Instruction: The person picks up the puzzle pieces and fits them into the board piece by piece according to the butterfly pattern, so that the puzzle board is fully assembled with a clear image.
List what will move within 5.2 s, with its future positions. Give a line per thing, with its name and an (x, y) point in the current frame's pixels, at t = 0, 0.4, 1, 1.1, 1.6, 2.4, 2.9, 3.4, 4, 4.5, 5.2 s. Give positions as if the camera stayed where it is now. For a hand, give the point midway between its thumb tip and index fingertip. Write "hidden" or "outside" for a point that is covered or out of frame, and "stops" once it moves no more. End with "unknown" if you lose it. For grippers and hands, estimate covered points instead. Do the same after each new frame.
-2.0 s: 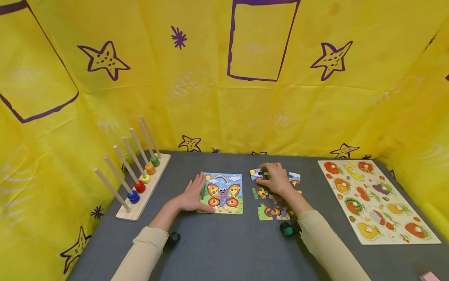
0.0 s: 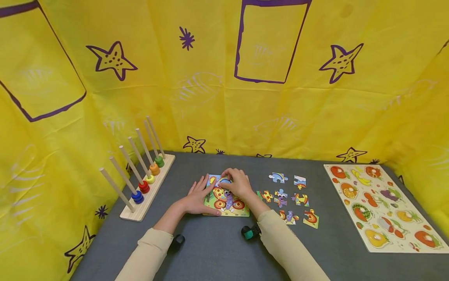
blue sky rainbow puzzle piece: (279, 177) (279, 177) (279, 177) (279, 177) (279, 177) (279, 176) (252, 175) (227, 182) stops
right hand: (218, 182) (217, 184) (217, 183) (218, 183) (256, 172) (278, 177) (252, 173) (226, 178) (225, 181) (224, 183) (227, 185)

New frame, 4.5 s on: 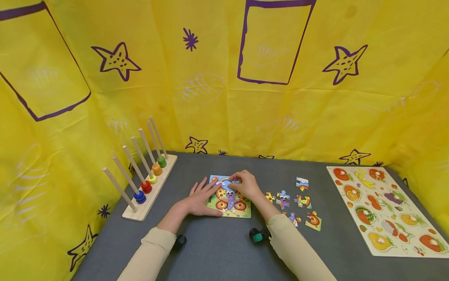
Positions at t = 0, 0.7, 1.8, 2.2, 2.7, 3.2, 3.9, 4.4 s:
cloud corner puzzle piece: (302, 183) (302, 183) (302, 182) (304, 181) (270, 178) (243, 182) stops
right hand: (226, 184) (229, 186) (302, 182) (303, 183) (272, 175) (244, 180) (241, 182) (239, 185)

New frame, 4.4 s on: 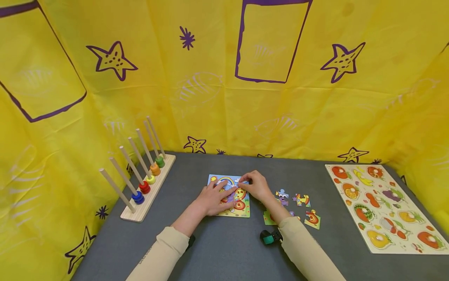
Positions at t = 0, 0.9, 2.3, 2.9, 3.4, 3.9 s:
tree and wing puzzle piece: hidden (266, 196) (218, 191) stops
left hand: (233, 197) (233, 190) (207, 202) stops
right hand: (237, 184) (261, 187) (223, 190) (218, 192) (217, 191) (216, 195)

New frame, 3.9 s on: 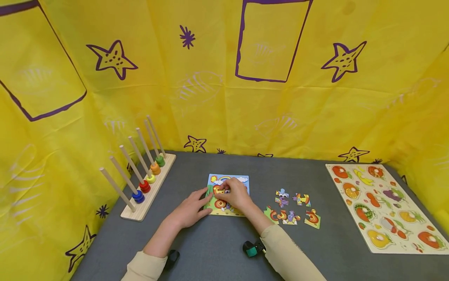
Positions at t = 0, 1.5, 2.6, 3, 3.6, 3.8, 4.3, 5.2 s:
butterfly face puzzle piece: (282, 197) (283, 196) (229, 193) stops
left hand: (209, 204) (215, 203) (215, 202) (216, 204) (216, 204) (217, 205) (221, 203) (224, 202)
right hand: (216, 195) (281, 200) (229, 190) (228, 190) (227, 191) (227, 190) (228, 190) (302, 198)

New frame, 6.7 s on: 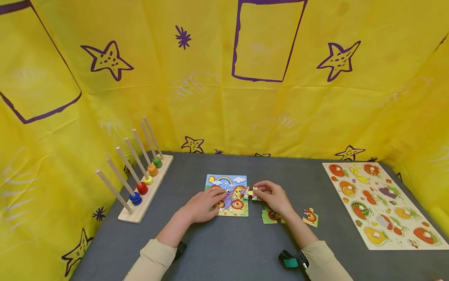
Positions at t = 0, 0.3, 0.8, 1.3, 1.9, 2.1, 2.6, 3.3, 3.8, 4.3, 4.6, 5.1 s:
yellow wing puzzle piece: (249, 193) (239, 191) (238, 192) (239, 191) (238, 191) (238, 191) (238, 191) stops
green corner puzzle piece: (269, 216) (269, 216) (269, 216) (269, 216) (269, 216) (269, 216) (269, 216) (269, 216) (269, 216) (270, 214) (262, 214) (213, 204)
left hand: (221, 203) (221, 202) (223, 202) (223, 201) (223, 201) (223, 201) (223, 202) (223, 201) (215, 203) (204, 218) (204, 219) (208, 221)
right hand: (252, 191) (239, 191) (237, 192) (238, 190) (237, 191) (238, 191) (238, 192) (239, 196) (267, 209) (269, 219) (261, 213) (220, 200)

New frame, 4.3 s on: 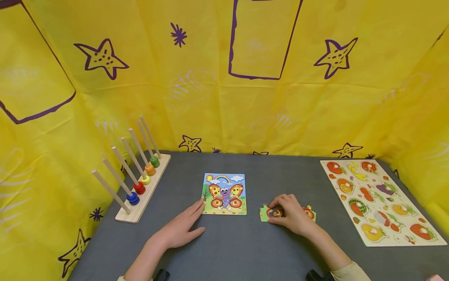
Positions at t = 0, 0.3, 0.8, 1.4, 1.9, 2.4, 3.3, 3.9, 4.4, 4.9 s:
green corner puzzle piece: (267, 213) (260, 213) (211, 203) (209, 205) (209, 204) (210, 205) (213, 206) stops
butterfly body puzzle piece: (279, 213) (279, 213) (279, 213) (279, 213) (279, 213) (279, 213) (279, 213) (279, 213) (285, 213) (235, 204)
right hand: (267, 217) (259, 212) (218, 199) (211, 202) (211, 202) (211, 201) (213, 201) (277, 210) (286, 214) (242, 201)

